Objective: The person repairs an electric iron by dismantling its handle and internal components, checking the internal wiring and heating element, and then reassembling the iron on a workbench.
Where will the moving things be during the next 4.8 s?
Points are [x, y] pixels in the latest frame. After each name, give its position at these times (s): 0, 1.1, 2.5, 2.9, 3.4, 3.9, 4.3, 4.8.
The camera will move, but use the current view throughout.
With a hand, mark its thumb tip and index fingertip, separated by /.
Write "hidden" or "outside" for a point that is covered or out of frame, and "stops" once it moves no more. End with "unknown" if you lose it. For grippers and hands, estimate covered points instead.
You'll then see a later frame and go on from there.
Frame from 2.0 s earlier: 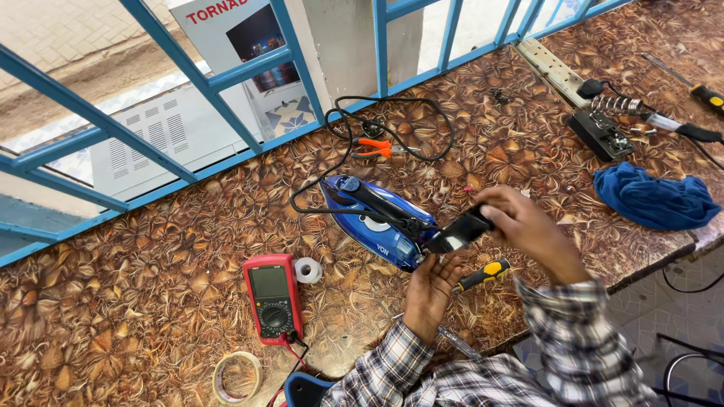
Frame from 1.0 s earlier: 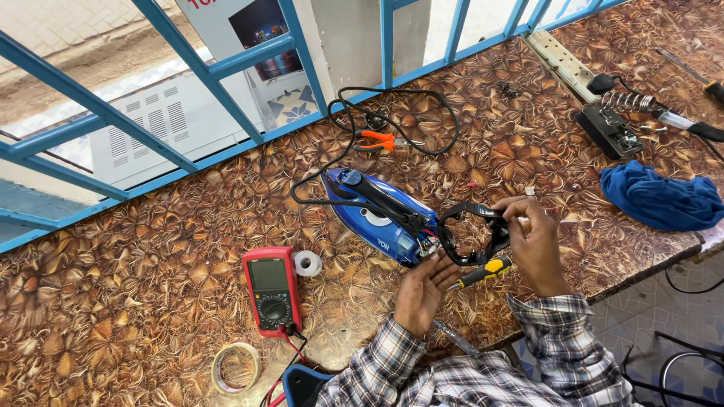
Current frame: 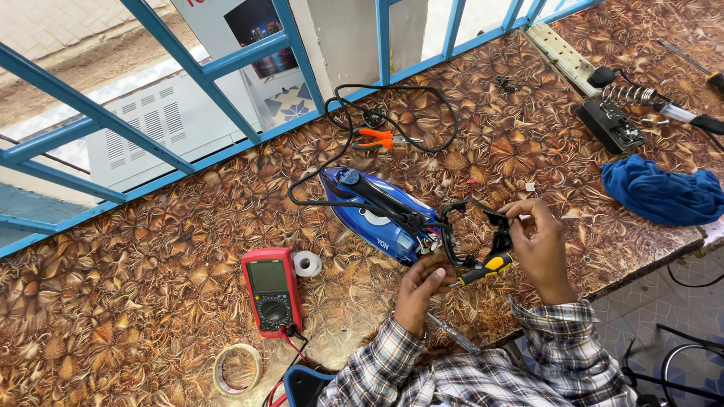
black plastic iron housing frame: [473, 234] [439, 258] [443, 247] [430, 241] stops
left hand: [442, 272]/[443, 254] [419, 256]/[437, 265] [436, 272]/[412, 224] [434, 263]/[406, 230] [446, 261]/[422, 233] [444, 261]/[421, 234] [441, 263]/[417, 240] [439, 265]/[417, 245]
right hand: [513, 221]/[510, 214] [433, 321]/[420, 310] [453, 247]/[456, 229] [459, 234]/[451, 229] [454, 244]/[451, 225] [448, 251]/[466, 235] [456, 247]/[459, 241] [459, 241]/[462, 219]

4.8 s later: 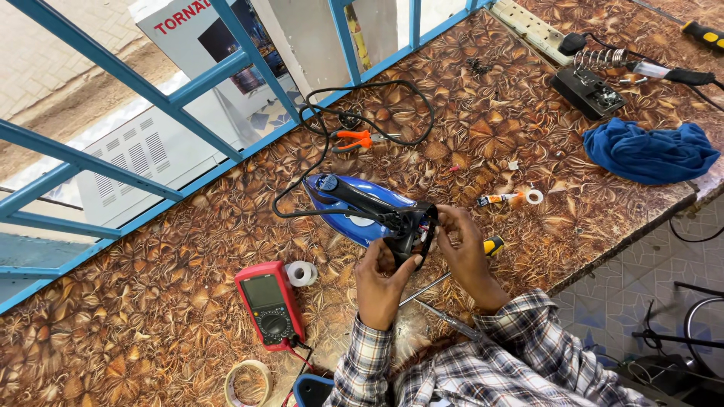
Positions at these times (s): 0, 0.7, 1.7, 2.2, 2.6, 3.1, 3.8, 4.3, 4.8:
black plastic iron housing frame: [409, 235] [407, 241] [407, 240] [408, 246] [433, 270] [433, 276] [444, 291] stops
blue electric iron: [363, 210] [363, 210] [363, 210] [363, 210] [363, 210] [363, 210] [355, 220] stops
left hand: [420, 257]/[397, 240] [411, 249]/[380, 229] [409, 241]/[379, 221] [413, 252]/[387, 227] [451, 295]/[434, 272] [448, 301]/[435, 267] [408, 240]/[403, 231] [418, 243]/[398, 239] [417, 251]/[409, 251]
right hand: [441, 230]/[440, 208] [442, 221]/[430, 219] [438, 219]/[425, 215] [438, 232]/[437, 224] [453, 237]/[426, 236] [372, 224]/[376, 218] [394, 224]/[391, 220] [385, 215]/[390, 215] [369, 222]/[374, 219]

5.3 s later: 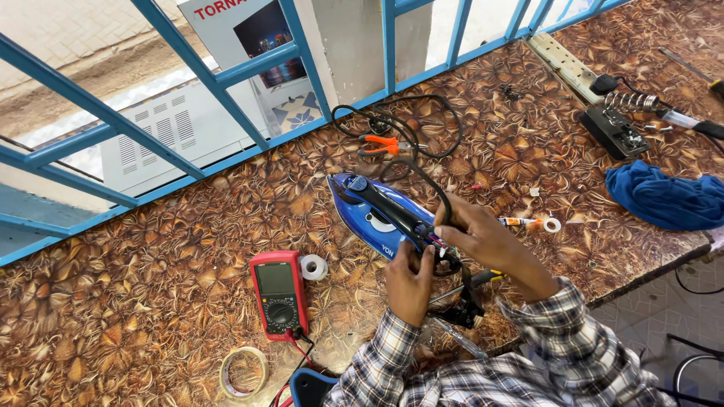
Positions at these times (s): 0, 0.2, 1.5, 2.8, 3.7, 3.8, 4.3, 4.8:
black plastic iron housing frame: [459, 301] [459, 301] [452, 285] [465, 269] [475, 304] [471, 307] [449, 303] [433, 306]
black power cord: [409, 161] [419, 169] [420, 175] [428, 185] stops
left hand: [429, 251]/[424, 251] [430, 248]/[425, 249] [454, 316]/[450, 315] [410, 323]/[423, 326] [460, 320]/[451, 317] [428, 294]/[430, 299] [421, 286]/[431, 274] [439, 335]/[421, 283]
right hand: [437, 229]/[434, 227] [435, 230]/[433, 232] [469, 287]/[466, 261] [482, 267]/[489, 244] [490, 281]/[483, 269] [489, 278]/[482, 267] [480, 271]/[469, 270] [465, 288]/[454, 272]

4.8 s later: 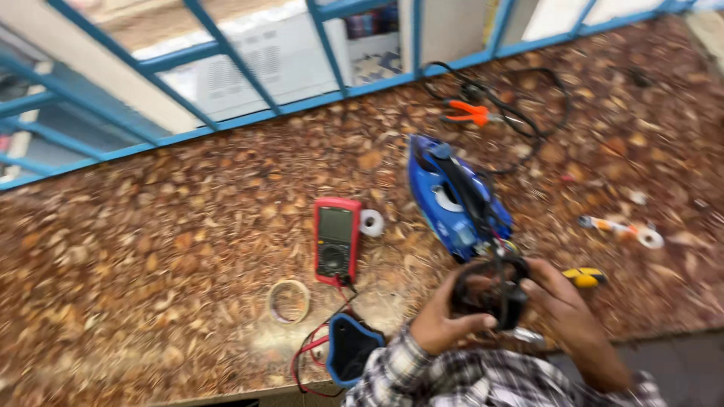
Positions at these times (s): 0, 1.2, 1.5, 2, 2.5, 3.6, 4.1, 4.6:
black plastic iron housing frame: [491, 292] [477, 284] [497, 266] [508, 283] [499, 274] [494, 252] [501, 254] [505, 293]
left hand: [493, 322]/[483, 266] [471, 275]/[468, 243] [524, 284]/[510, 253] [534, 280]/[516, 259] [522, 310]/[482, 245] [509, 283]/[486, 232] [509, 282]/[486, 242] [498, 288]/[490, 269]
right hand: [525, 284]/[516, 264] [560, 253]/[535, 238] [562, 247]/[545, 233] [512, 269]/[516, 252] [530, 256]/[526, 251] [528, 251]/[526, 237] [548, 254]/[540, 239] [549, 248]/[541, 236]

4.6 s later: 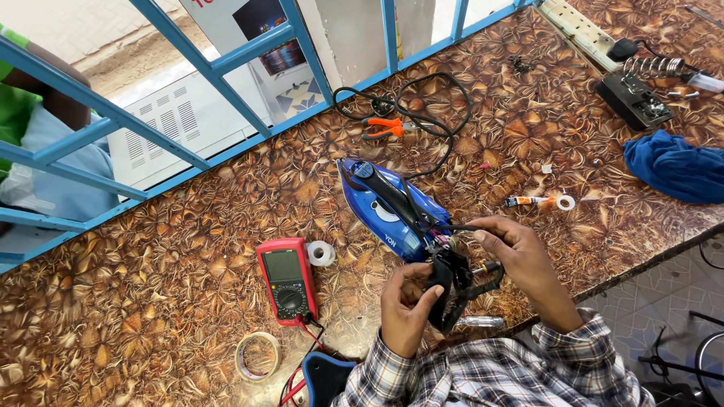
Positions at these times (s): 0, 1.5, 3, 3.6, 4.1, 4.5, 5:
black plastic iron housing frame: [448, 288] [448, 291] [478, 284] [485, 282] [494, 269] stops
left hand: [440, 286]/[430, 270] [406, 290]/[400, 269] [464, 328]/[501, 321] [472, 296]/[459, 292] [487, 288]/[466, 236] [492, 297]/[479, 244] [477, 271]/[455, 243]
right hand: [477, 235]/[469, 226] [501, 249]/[490, 217] [485, 198]/[471, 196] [490, 188]/[477, 192] [488, 181]/[472, 181] [491, 185]/[475, 185] [502, 238]/[497, 214]

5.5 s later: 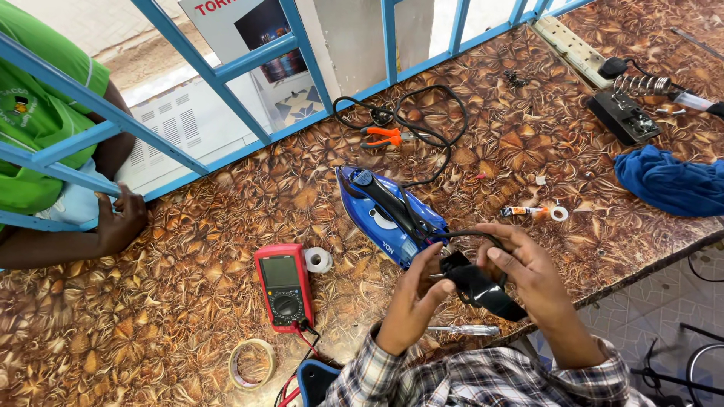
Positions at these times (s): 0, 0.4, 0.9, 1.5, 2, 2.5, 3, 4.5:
black plastic iron housing frame: [482, 287] [464, 307] [449, 299] [452, 277] [458, 277] [463, 276] [468, 275] [462, 286]
left hand: [451, 282]/[442, 246] [443, 311]/[437, 271] [419, 318]/[422, 286] [442, 308]/[436, 279] [447, 307]/[437, 279] [445, 304]/[439, 273] [447, 305]/[454, 275] [456, 319]/[456, 295]
right hand: [490, 251]/[478, 230] [474, 267]/[457, 250] [477, 264]/[466, 243] [468, 285]/[463, 246] [476, 295]/[474, 274] [475, 289]/[466, 274] [467, 286]/[464, 275] [477, 283]/[473, 266]

